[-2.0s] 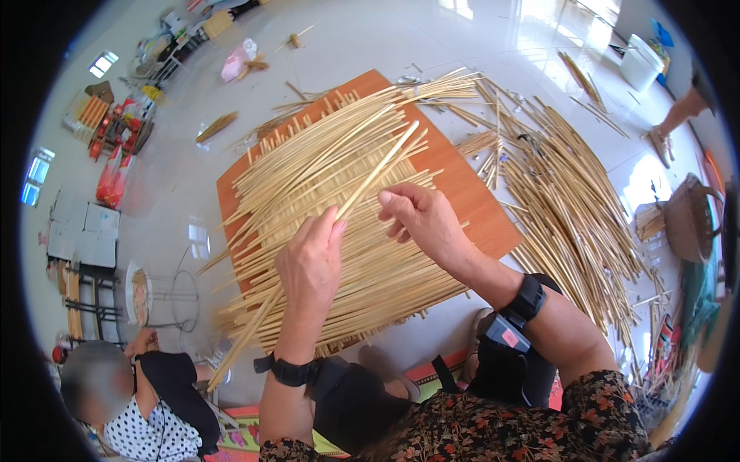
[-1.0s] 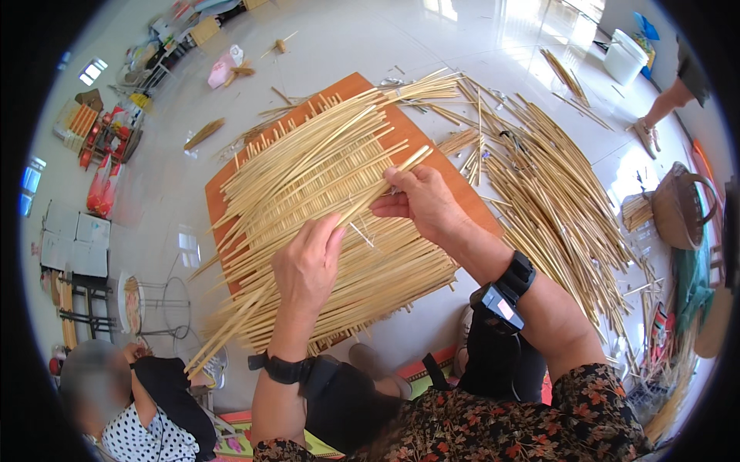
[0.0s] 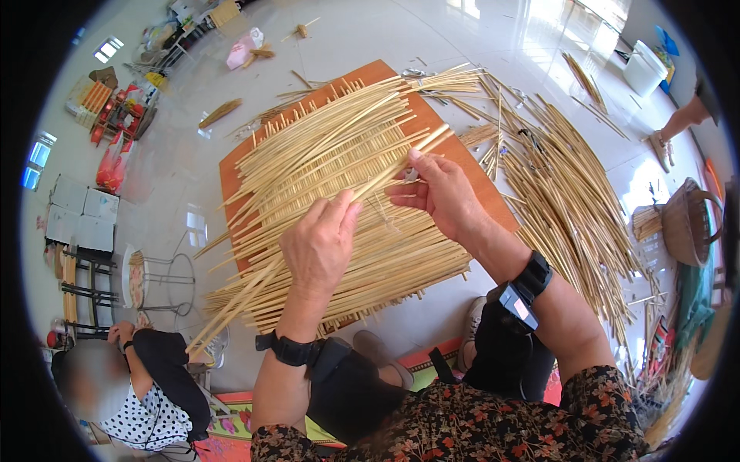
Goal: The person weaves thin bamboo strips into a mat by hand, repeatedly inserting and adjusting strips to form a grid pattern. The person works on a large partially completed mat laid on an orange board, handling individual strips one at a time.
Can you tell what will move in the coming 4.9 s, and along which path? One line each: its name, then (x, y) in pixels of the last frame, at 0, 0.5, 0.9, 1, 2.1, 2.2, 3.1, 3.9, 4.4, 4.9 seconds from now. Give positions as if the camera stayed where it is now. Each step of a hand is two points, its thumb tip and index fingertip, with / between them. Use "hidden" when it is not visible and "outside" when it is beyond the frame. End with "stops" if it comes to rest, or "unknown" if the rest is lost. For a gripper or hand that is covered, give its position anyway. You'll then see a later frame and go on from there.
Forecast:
pair of bamboo strips: (330, 211) (325, 212) (297, 206) (308, 210) (344, 215) (340, 215) (330, 211) (320, 213) (318, 210) (313, 209)
needle with white thread: (387, 210) (369, 202) (368, 192) (371, 190) (381, 200) (383, 195) (412, 182) (369, 204) (366, 201) (376, 167)
left hand: (357, 207)/(349, 193) (347, 201)/(335, 189) (313, 195)/(306, 187) (329, 197)/(320, 186) (366, 209)/(360, 193) (362, 210)/(357, 195) (357, 212)/(351, 198) (340, 201)/(330, 188) (338, 198)/(329, 187) (332, 197)/(323, 186)
right hand: (408, 154)/(397, 169) (370, 206)/(374, 212) (374, 211)/(377, 219) (380, 201)/(379, 207) (387, 173)/(385, 185) (390, 169)/(387, 183) (415, 153)/(406, 168) (377, 206)/(381, 211) (375, 203)/(381, 206) (395, 173)/(393, 174)

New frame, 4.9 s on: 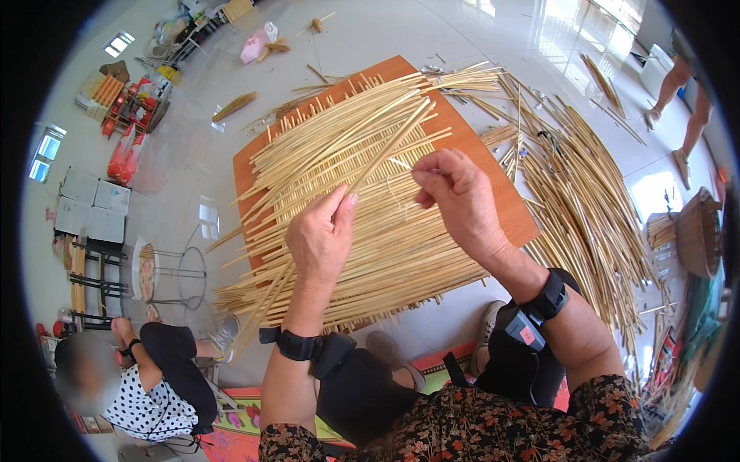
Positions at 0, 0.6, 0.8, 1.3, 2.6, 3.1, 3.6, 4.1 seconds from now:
pair of bamboo strips: (331, 210) (334, 211) (333, 213) (333, 212) (341, 225) stops
needle with white thread: (399, 169) (385, 199) (384, 202) (385, 201) (386, 200) (384, 200) (384, 189) (386, 189)
left hand: (351, 198)/(342, 187) (355, 197)/(346, 187) (356, 196)/(347, 187) (357, 197)/(348, 187) (370, 204)/(360, 193) (375, 206)/(367, 195) (377, 200)/(368, 186) (380, 203)/(374, 196)
right hand: (419, 175)/(417, 176) (396, 204)/(396, 201) (396, 208)/(394, 204) (395, 208)/(394, 203) (395, 206)/(397, 204) (394, 201)/(394, 201) (387, 170)/(388, 200) (387, 178)/(382, 190)

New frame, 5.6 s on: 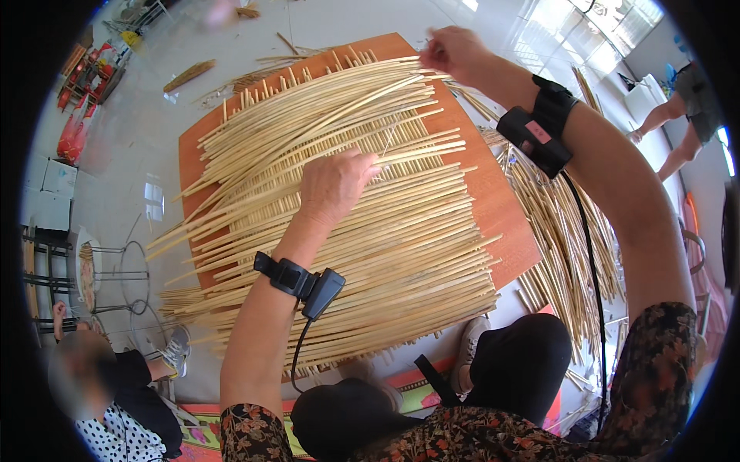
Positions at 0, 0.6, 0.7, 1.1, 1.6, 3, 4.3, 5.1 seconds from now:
pair of bamboo strips: (314, 176) (334, 170) (330, 168) (321, 173) (326, 183) (324, 183) (330, 181) (315, 188)
needle with white thread: (410, 87) (420, 109) (417, 103) (398, 141) (402, 149) (400, 124) (396, 158) (388, 172)
left hand: (377, 171)/(369, 163) (392, 171)/(386, 159) (387, 167)/(381, 157) (370, 158)/(363, 146) (379, 169)/(373, 157) (378, 169)/(371, 160) (386, 167)/(380, 155) (369, 161)/(360, 155)
right hand: (425, 28)/(426, 37) (449, 35)/(447, 41) (443, 34)/(441, 40) (395, 155)/(393, 158) (392, 163)/(391, 168) (427, 63)/(414, 67) (398, 161)/(397, 168) (417, 174)/(409, 186)

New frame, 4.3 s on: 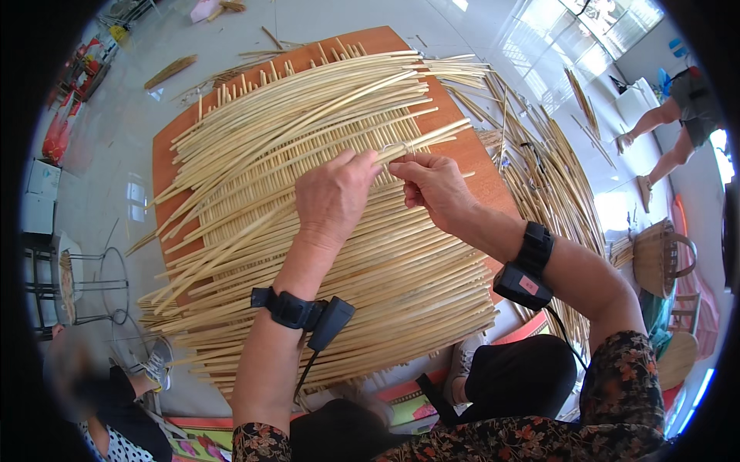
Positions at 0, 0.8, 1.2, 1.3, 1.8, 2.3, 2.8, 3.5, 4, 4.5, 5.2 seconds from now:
pair of bamboo strips: (316, 191) (298, 196) (304, 188) (301, 193) (303, 194) (305, 198) (308, 207) stops
needle with white thread: (391, 162) (382, 178) (390, 123) (410, 119) (390, 123) (389, 118) (387, 119) (434, 127) (429, 232) (430, 238) (433, 250)
left hand: (379, 172)/(372, 158) (360, 164)/(350, 157) (371, 172)/(363, 163) (371, 183)/(365, 174) (371, 187)/(365, 172) (368, 186)/(364, 174) (364, 192)/(369, 178) (371, 208)/(365, 174) (329, 290)/(317, 265) outside/(396, 455) (360, 211)/(351, 176)
right hand: (393, 165)/(391, 173) (414, 181)/(405, 194) (434, 39)/(419, 42) (454, 24)/(442, 25) (384, 154)/(372, 153) (381, 159)/(387, 155) (381, 159)/(380, 155) (445, 120)/(434, 127) (442, 231)/(425, 231) (451, 254)/(438, 256) (446, 315)/(447, 308)

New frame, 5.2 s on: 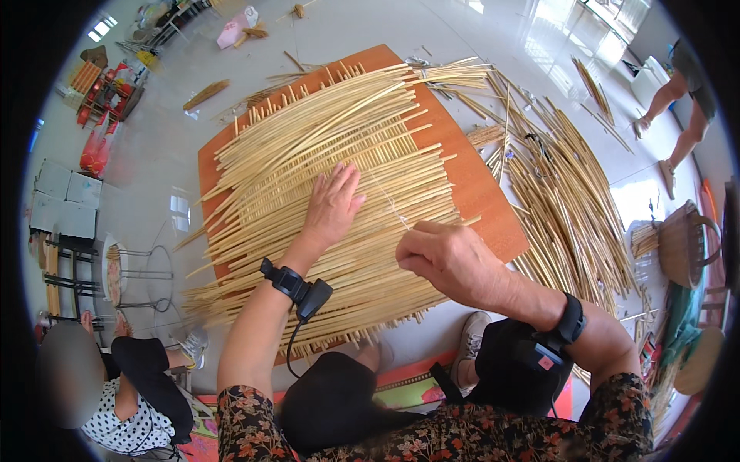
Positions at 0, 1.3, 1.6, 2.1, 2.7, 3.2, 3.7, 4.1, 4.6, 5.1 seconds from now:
pair of bamboo strips: (312, 161) (312, 161) (312, 161) (312, 161) (311, 157) (306, 147) (287, 124) (333, 169) (373, 205) (357, 202)
needle with white thread: (393, 210) (371, 219) (371, 212) (376, 202) (372, 178) (381, 184) (372, 193) (384, 180) (393, 172) (426, 157)
left hand: (364, 198)/(356, 171) (377, 207)/(362, 174) (379, 206)/(359, 174) (327, 188)/(323, 176) (324, 172)/(323, 165) (313, 165)/(313, 156) (283, 135)/(286, 118) (305, 188)/(316, 188) (313, 252)/(327, 249) (295, 230)/(302, 226)
right hand: (407, 263)/(409, 258) (397, 282)/(393, 275) (399, 262)/(391, 257) (395, 266)/(390, 261) (385, 229)/(376, 219) (388, 237)/(372, 228) (381, 209)/(374, 200) (406, 146)/(393, 144) (392, 156)/(391, 171) (414, 136)/(408, 145)

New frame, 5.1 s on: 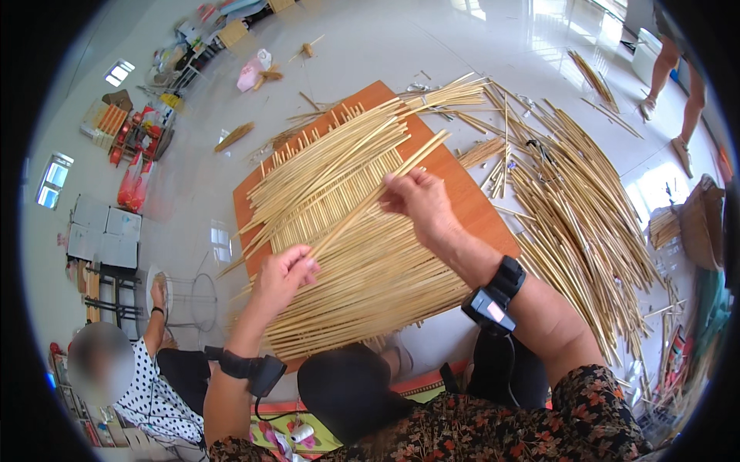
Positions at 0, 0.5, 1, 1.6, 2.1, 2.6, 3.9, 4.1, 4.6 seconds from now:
pair of bamboo strips: (335, 232) (331, 188) (299, 223) (303, 220) (298, 222) (298, 224) (346, 225) (343, 230) (329, 207)
needle with white thread: (402, 188) (427, 173) (418, 183) (429, 183) (429, 184) (428, 185) hidden hidden (390, 195)
left hand: (307, 255)/(313, 251) (340, 238)/(349, 230) (314, 213)/(325, 202) (326, 203)/(339, 203) (326, 203)/(341, 206) (325, 204)/(338, 208) (322, 250)/(333, 255) (322, 261)/(333, 265) (338, 234)/(346, 228)
right hand: (388, 172)/(386, 180) (424, 152)/(421, 157) (412, 163)/(409, 169) (421, 163)/(419, 172) (420, 165)/(419, 174) (420, 164)/(419, 174) (376, 186)/(377, 196) (375, 185)/(379, 195) (411, 161)/(409, 168)

